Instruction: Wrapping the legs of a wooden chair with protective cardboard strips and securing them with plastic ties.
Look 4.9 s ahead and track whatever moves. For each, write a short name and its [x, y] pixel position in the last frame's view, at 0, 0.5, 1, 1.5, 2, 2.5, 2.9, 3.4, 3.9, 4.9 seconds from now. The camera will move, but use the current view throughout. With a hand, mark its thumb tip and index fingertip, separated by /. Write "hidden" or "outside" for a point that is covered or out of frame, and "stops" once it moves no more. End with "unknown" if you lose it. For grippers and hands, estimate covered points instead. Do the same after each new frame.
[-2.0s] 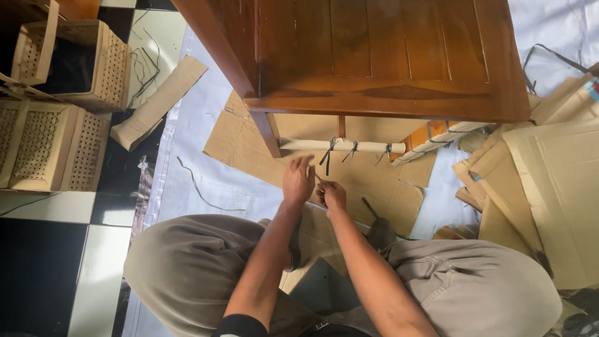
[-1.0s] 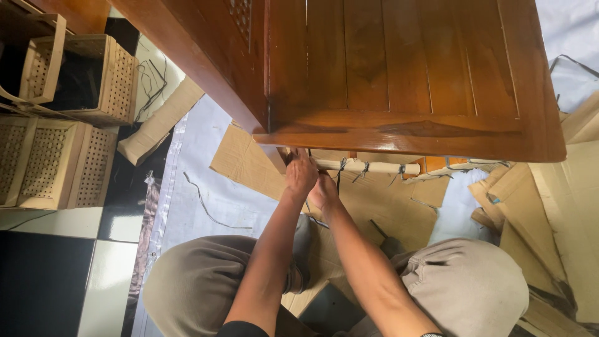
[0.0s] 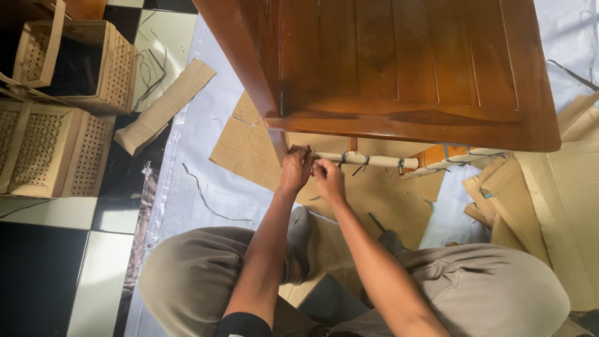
black plastic tie: [314, 158] [314, 146] [318, 146] [315, 151] [313, 154] [310, 155] [310, 162] [316, 159] stops
left hand: [312, 153]/[309, 156] [313, 155]/[313, 154] [314, 151]/[315, 151] [314, 149]/[314, 149] [312, 148]/[312, 148] [313, 146]/[312, 150] [315, 150]/[315, 151] [316, 157]/[315, 154] [312, 161]/[314, 151] [314, 166]/[313, 162]
right hand: [313, 167]/[311, 165] [316, 145]/[319, 145] [361, 130]/[356, 129] [316, 166]/[317, 163] [311, 175]/[311, 167] [309, 175]/[311, 174] [308, 176]/[306, 177] [318, 167]/[317, 166] [319, 161]/[319, 159] [320, 159]/[317, 162]

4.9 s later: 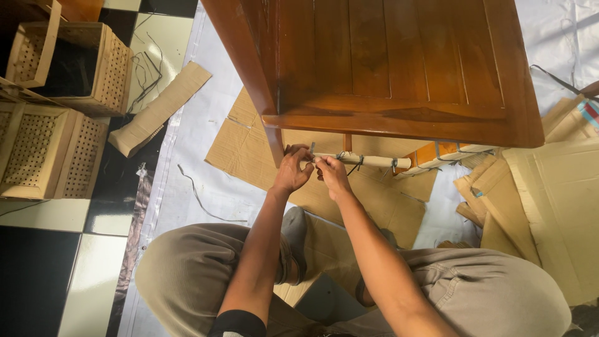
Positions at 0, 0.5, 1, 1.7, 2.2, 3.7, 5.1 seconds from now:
left hand: [311, 165]/[310, 161] [310, 155]/[306, 161] [307, 147]/[304, 153] [305, 142]/[302, 150] [302, 142]/[302, 149] [308, 158]/[312, 151] [307, 158]/[308, 150]
right hand: [316, 158]/[314, 161] [315, 156]/[313, 159] [311, 157]/[311, 156] [312, 165]/[312, 166] [308, 171]/[309, 170] [312, 156]/[312, 157] [313, 159]/[312, 158]

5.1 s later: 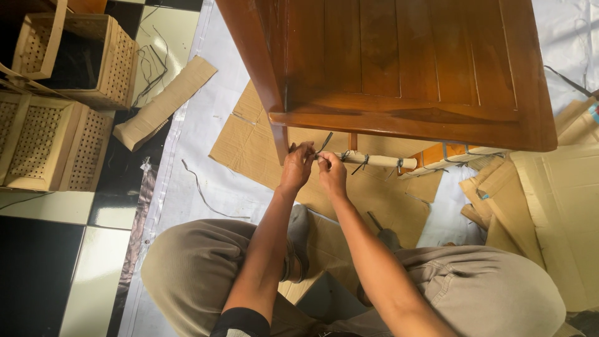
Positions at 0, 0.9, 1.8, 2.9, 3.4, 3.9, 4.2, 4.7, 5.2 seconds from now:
black plastic tie: [320, 151] [316, 155] [313, 167] [311, 165] [312, 153] [315, 160] stops
left hand: [313, 156]/[314, 148] [314, 151]/[313, 153] [312, 142]/[309, 146] [312, 148]/[310, 148] [317, 154]/[313, 137] [320, 188]/[312, 171] [334, 204]/[334, 202] [362, 218]/[362, 214] [380, 227]/[379, 223]
right hand: [319, 158]/[318, 156] [316, 156]/[316, 152] [312, 172]/[312, 172] [310, 174]/[310, 175] [313, 186]/[312, 186] [334, 211]/[334, 210] [349, 211]/[349, 210] [397, 222]/[395, 217] [422, 237]/[426, 232]

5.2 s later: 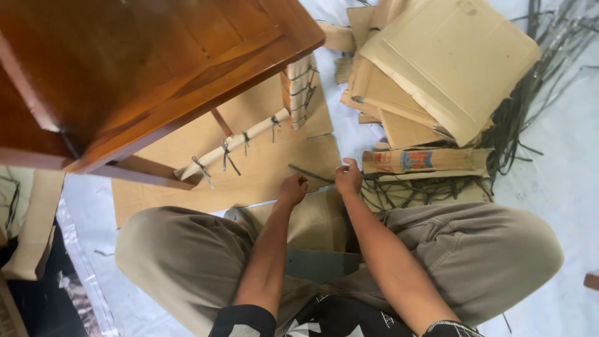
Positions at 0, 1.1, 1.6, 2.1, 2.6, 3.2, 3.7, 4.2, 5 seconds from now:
wooden chair: [150, 75] [150, 75] [150, 75] [150, 75] [150, 75] [150, 75] [161, 72] [169, 73] [165, 41]
short corrugated cardboard strip: [407, 162] [359, 152] [290, 138] [224, 172] [181, 182] [170, 170] [171, 170] [169, 175] [190, 146]
left hand: [304, 185]/[305, 182] [307, 167]/[306, 156] [300, 166]/[287, 142] [219, 186]/[192, 174] [168, 194]/[134, 192] [166, 177]/[135, 170] [169, 167]/[137, 162] [168, 172]/[143, 164] [194, 141]/[167, 135]
right hand: [343, 167]/[344, 162] [318, 150]/[318, 147] [277, 139]/[266, 127] [191, 170]/[179, 161] [150, 202]/[131, 171] [215, 121]/[217, 110] [247, 96]/[272, 80] [247, 81]/[302, 65] [251, 5]/outside

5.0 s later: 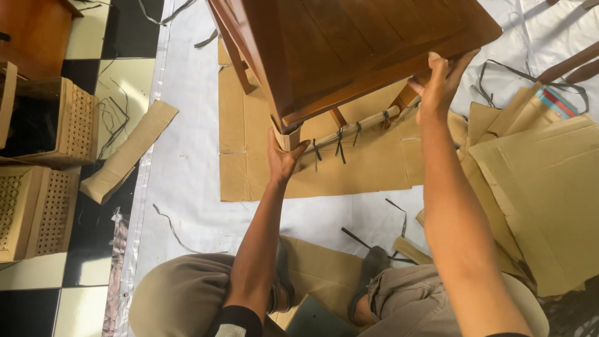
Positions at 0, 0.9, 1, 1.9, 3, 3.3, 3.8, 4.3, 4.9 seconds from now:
wooden chair: [337, 51] [343, 59] [341, 58] [339, 81] stops
short corrugated cardboard strip: [286, 139] [316, 153] [317, 153] [327, 160] [326, 163] [326, 163] [326, 163] [326, 163] [332, 159]
thin black plastic tie: [402, 212] [402, 212] [402, 212] [402, 212] [402, 212] [397, 202] [376, 184] [363, 184] [370, 150]
left hand: [308, 144]/[288, 126] [334, 157]/[317, 145] [335, 158]/[317, 145] [353, 167]/[315, 142] [340, 221]/[334, 221] [336, 225]/[324, 221] [343, 189]/[343, 188] [348, 182]/[342, 183] [346, 166]/[322, 145]
right hand: [438, 62]/[478, 48] [451, 53]/[475, 28] [448, 51]/[465, 29] [397, 161]/[400, 161] [368, 215]/[369, 212] [389, 219]/[390, 213] [373, 185]/[372, 181] [363, 187]/[364, 187] [365, 153]/[364, 154]

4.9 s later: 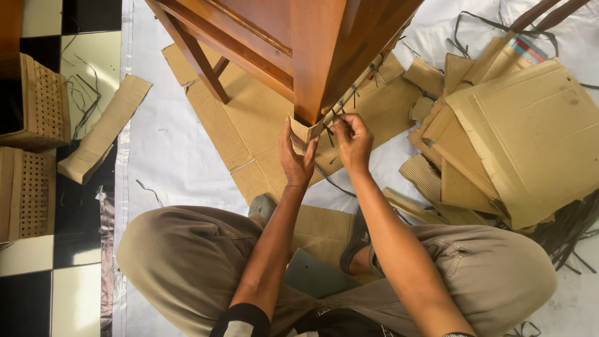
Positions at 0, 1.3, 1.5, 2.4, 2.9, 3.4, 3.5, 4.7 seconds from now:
short corrugated cardboard strip: [305, 134] [304, 130] [303, 131] [308, 122] [307, 122] [307, 124] stops
thin black plastic tie: [332, 114] [323, 158] [319, 160] [300, 143] [306, 133] stops
left hand: [318, 138]/[290, 119] [313, 147]/[305, 115] [297, 145]/[295, 104] [298, 125]/[295, 123] [307, 126]/[303, 126] [310, 130]/[307, 130] [311, 133]/[307, 132] [319, 142]/[316, 141]
right hand: [334, 121]/[334, 123] [292, 141]/[300, 124] [294, 138]/[302, 124] [300, 126]/[322, 118] [311, 126]/[322, 121] [315, 131]/[323, 128] [316, 133]/[321, 130] [321, 134]/[322, 134]

